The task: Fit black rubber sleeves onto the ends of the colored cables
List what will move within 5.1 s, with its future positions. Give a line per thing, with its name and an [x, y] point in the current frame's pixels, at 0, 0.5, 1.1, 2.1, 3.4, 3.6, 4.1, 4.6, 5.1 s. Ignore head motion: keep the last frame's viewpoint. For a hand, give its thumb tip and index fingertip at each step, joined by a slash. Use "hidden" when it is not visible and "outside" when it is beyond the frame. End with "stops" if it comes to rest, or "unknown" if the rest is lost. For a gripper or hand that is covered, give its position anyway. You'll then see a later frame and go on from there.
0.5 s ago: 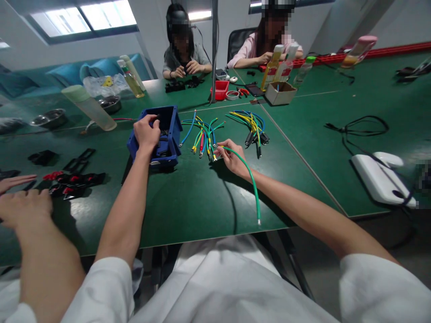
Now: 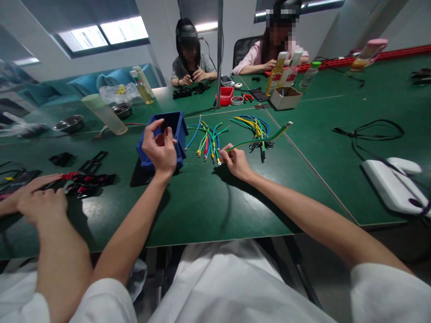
green and yellow striped cable: [259, 140] [244, 118] [256, 123] [258, 135] [263, 132] [263, 133] [259, 134] stops
black rubber sleeve: [164, 128] [211, 160] stops
left hand: [169, 129]/[163, 120] [209, 163]/[213, 160] [211, 164]/[215, 160] stops

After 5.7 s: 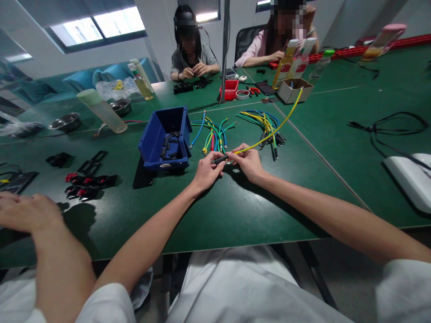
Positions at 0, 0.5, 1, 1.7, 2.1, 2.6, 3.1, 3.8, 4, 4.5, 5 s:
green and yellow striped cable: [273, 133] [274, 136] [267, 139] [262, 142] [254, 144] [253, 143] [252, 143] [255, 141] [257, 141] [258, 139] [260, 138]
black rubber sleeve: [220, 160] [220, 158] [220, 159] [212, 155] [212, 155] [215, 154] stops
left hand: [226, 163]/[224, 158] [225, 161]/[224, 158] [225, 162]/[223, 159] [219, 156]/[216, 155] [220, 157]/[217, 154] [221, 157]/[218, 152] stops

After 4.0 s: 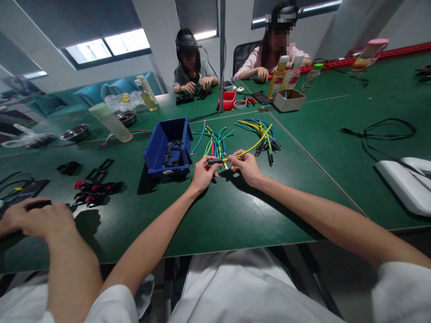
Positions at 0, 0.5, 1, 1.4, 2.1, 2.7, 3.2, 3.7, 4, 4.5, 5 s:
left hand: [221, 164]/[218, 160] [221, 165]/[218, 161] [222, 164]/[218, 160] [225, 159]/[222, 156] [224, 161]/[223, 159] [227, 162]/[225, 160] stops

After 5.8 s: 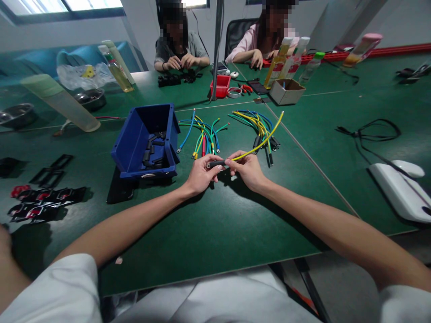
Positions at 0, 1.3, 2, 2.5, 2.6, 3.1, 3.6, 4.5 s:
green and yellow striped cable: [259, 147] [273, 148] [276, 140] [275, 135] [275, 135] [278, 137] [272, 131] [257, 121]
black rubber sleeve: [218, 163] [228, 162] [226, 168] [225, 169] [225, 168] [225, 169] [225, 164] [228, 171]
left hand: [225, 167]/[223, 162] [227, 168]/[225, 166] [228, 171]/[224, 176] [229, 172]/[226, 179] [229, 173]/[226, 179] [228, 172]/[223, 177] [226, 168]/[224, 175] [217, 168]/[222, 158]
right hand: [225, 161]/[229, 162] [232, 155]/[238, 157] [226, 162]/[233, 159] [225, 163]/[230, 158] [225, 163]/[229, 158] [226, 163]/[228, 154] [224, 165]/[232, 141] [230, 160]/[233, 138]

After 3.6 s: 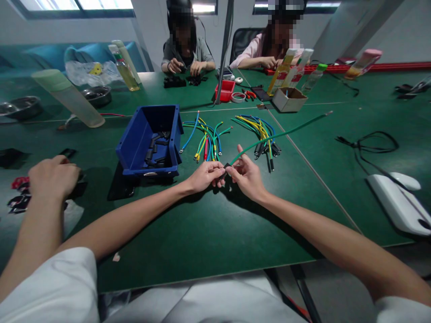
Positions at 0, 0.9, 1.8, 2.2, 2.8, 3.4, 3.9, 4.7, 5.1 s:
green and yellow striped cable: [275, 137] [261, 126] [268, 104] [259, 112] [264, 116] [264, 125] [261, 128] stops
black rubber sleeve: [227, 167] [230, 174] [253, 158] [261, 159] [263, 157] [265, 159] hidden hidden hidden
left hand: [228, 171]/[225, 177] [219, 170]/[224, 161] [222, 173]/[220, 161] [220, 170]/[219, 164] [222, 170]/[222, 161] [220, 170]/[221, 160] [220, 170]/[223, 161] [220, 167]/[224, 162] [219, 165]/[224, 161]
right hand: [226, 168]/[235, 144] [232, 163]/[236, 141] [255, 147]/[255, 130] [261, 148]/[260, 130] [265, 149]/[266, 141] [266, 149]/[271, 135] [266, 149]/[267, 138] [262, 144]/[264, 139] [243, 148]/[242, 149]

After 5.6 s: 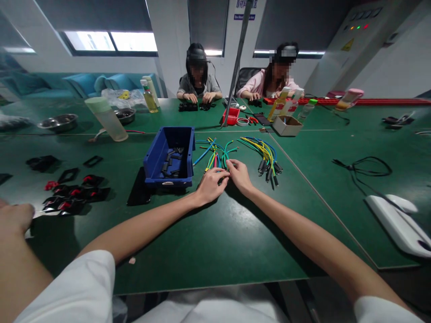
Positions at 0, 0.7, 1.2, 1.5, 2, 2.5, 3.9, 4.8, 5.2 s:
curved green cable: [226, 153] [226, 154] [227, 153] [227, 154] [226, 155] [226, 155] [238, 150] [248, 152] hidden
black rubber sleeve: hidden hidden hidden hidden hidden hidden [186, 142] [197, 161] [215, 183]
left hand: [227, 179]/[232, 176] [229, 180]/[233, 176] [199, 132]/[203, 122] [182, 134]/[182, 129] [188, 157]/[184, 156] [188, 155]/[187, 154] [188, 149]/[191, 145] [201, 162]/[201, 155] [218, 187]/[221, 179]
right hand: [227, 161]/[226, 162] [231, 161]/[231, 160] [231, 161]/[230, 160] [231, 161]/[230, 161] [229, 161]/[230, 161] [229, 162]/[229, 161] [234, 164]/[235, 161] [238, 170]/[240, 165] unknown

